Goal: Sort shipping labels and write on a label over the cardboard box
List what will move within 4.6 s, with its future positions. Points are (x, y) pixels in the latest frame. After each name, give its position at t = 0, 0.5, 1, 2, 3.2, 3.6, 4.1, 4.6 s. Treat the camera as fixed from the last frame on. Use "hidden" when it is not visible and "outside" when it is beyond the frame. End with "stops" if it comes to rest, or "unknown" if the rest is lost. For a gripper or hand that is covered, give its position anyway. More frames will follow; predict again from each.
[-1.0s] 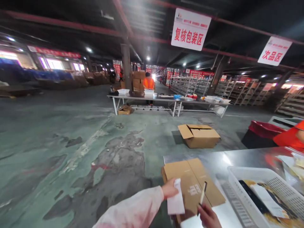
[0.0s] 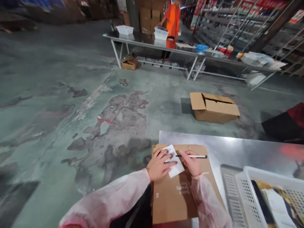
white pen with black ends: (192, 156) (187, 159) (187, 159) (186, 159) (188, 160) (188, 159) (188, 159) (192, 160)

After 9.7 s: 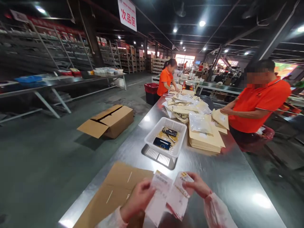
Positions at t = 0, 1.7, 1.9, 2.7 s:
single white shipping label: (158, 197) hidden hidden outside
stack of white shipping labels: (180, 195) hidden hidden outside

